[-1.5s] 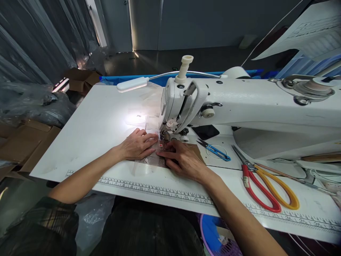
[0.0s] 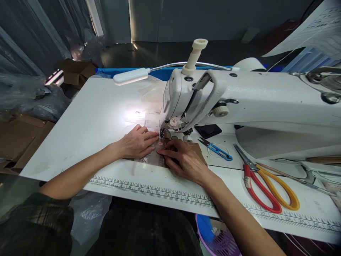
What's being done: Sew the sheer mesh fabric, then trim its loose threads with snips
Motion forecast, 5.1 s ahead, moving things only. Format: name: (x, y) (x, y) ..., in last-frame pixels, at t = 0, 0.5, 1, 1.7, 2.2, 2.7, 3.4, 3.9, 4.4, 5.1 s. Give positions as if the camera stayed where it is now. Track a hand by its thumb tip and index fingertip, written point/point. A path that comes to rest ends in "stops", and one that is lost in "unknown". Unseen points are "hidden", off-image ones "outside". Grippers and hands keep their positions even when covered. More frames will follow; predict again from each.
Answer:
left hand: (154, 147)/(159, 138) (156, 143)/(159, 136) (156, 143)/(160, 135) (151, 144)/(155, 140) (151, 158)/(152, 160) (154, 157)/(152, 161) (152, 161)/(153, 162) (150, 165)/(154, 164) (152, 164)/(154, 159) (153, 158)/(156, 151)
right hand: (167, 156)/(157, 153) (166, 153)/(157, 148) (166, 152)/(157, 147) (165, 152)/(158, 147) (166, 151)/(158, 146) (166, 151)/(158, 146) (166, 151)/(158, 146) (166, 151)/(158, 145) (165, 148)/(159, 142) (166, 148)/(160, 142)

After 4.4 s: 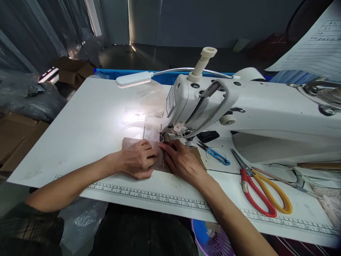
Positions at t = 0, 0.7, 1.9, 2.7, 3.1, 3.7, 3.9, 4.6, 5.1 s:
sheer mesh fabric: (150, 130) (150, 129) (148, 125) (146, 122) (144, 122) (145, 123) (144, 123) (143, 121) (143, 126)
left hand: (152, 168)/(153, 163) (153, 162)/(156, 155) (156, 157)/(159, 140) (156, 156)/(160, 134) (151, 141)/(150, 131) (143, 130)/(147, 126) (147, 134)/(144, 130) (141, 129)/(138, 129) (146, 137)/(151, 127)
right hand: (165, 152)/(159, 145) (166, 152)/(159, 145) (175, 145)/(168, 145) (178, 140)/(180, 135) (177, 141)/(178, 137) (198, 149)/(190, 144) (214, 154)/(206, 149) (209, 152)/(209, 144) (212, 152)/(212, 150)

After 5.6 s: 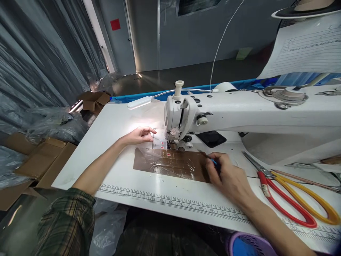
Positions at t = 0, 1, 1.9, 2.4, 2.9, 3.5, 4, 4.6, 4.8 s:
sheer mesh fabric: (151, 137) (151, 140) (142, 156) (140, 151) (147, 142) (136, 128) (139, 129) (142, 132) (142, 132)
blue thread snips: (213, 161) (177, 157) (154, 163) (196, 164) (212, 158) stops
left hand: (155, 141)/(157, 135) (152, 147)/(151, 146) (159, 212)/(162, 200) (147, 180)/(153, 174) (151, 137)/(149, 139) (132, 117)/(130, 117) (135, 121)/(133, 119) stops
right hand: (201, 160)/(201, 155) (178, 160)/(177, 152) (151, 157)/(160, 167) (180, 161)/(188, 170) (163, 163)/(159, 152) (141, 124)/(143, 128) (145, 123)/(147, 127) (150, 123)/(152, 127) (151, 122)/(152, 124)

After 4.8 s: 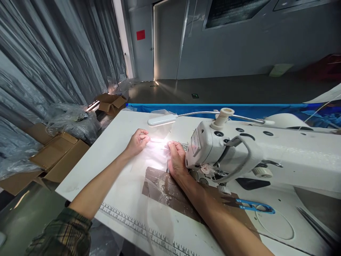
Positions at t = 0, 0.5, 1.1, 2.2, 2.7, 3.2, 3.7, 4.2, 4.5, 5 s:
sheer mesh fabric: (157, 150) (156, 150) (159, 173) (159, 175) (157, 173) stops
left hand: (150, 139)/(147, 134) (150, 137)/(149, 131) (161, 165)/(167, 159) (183, 174)/(182, 175) (174, 161)/(176, 165) (169, 157)/(167, 160) (180, 182)/(181, 174) (181, 176)/(186, 170) (180, 176)/(187, 169) (181, 174)/(185, 168)
right hand: (168, 141)/(169, 143) (168, 140)/(167, 143) (172, 179)/(175, 176) unknown

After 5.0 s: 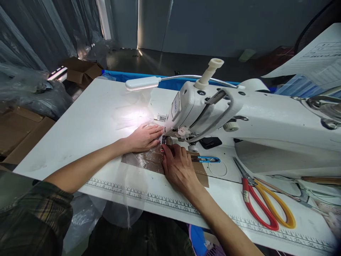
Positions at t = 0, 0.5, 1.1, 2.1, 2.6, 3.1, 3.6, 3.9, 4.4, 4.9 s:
sheer mesh fabric: (139, 142) (140, 139) (149, 138) (149, 138) (148, 138) (147, 137) (146, 139) (146, 139) (146, 137) (149, 137)
left hand: (159, 141)/(163, 136) (145, 131)/(136, 134) (153, 121)/(155, 118) (168, 174)/(161, 159) (160, 156)/(159, 157) (159, 165)/(160, 167) (156, 180)/(149, 170) (147, 165)/(144, 168) (164, 226)/(161, 197) (162, 158)/(159, 157)
right hand: (166, 155)/(163, 145) (170, 157)/(164, 148) (156, 180)/(151, 167) (165, 152)/(165, 155) (170, 151)/(169, 155) (176, 157)/(179, 160) (170, 170)/(170, 167) (156, 187)/(154, 193) (180, 158)/(179, 164) (164, 167)/(165, 167)

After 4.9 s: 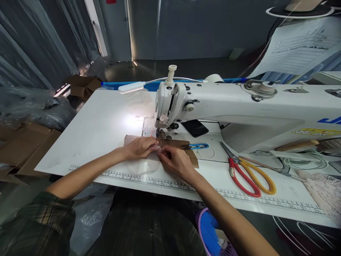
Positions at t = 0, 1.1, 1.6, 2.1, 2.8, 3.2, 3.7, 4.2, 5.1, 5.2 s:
left hand: (156, 147)/(154, 148) (152, 153)/(152, 153) (156, 167)/(154, 167) (149, 157)/(151, 153) (153, 126)/(149, 128) (145, 148)/(150, 149) (152, 159)/(153, 160) (145, 154)/(145, 155) (154, 159)/(152, 158) (154, 157)/(152, 156)
right hand: (159, 155)/(160, 156) (179, 215)/(177, 225) (166, 157)/(158, 155) (154, 156)/(148, 152) (155, 156)/(148, 147) (157, 153)/(150, 145) (163, 144)/(153, 140) (160, 148)/(151, 141) stops

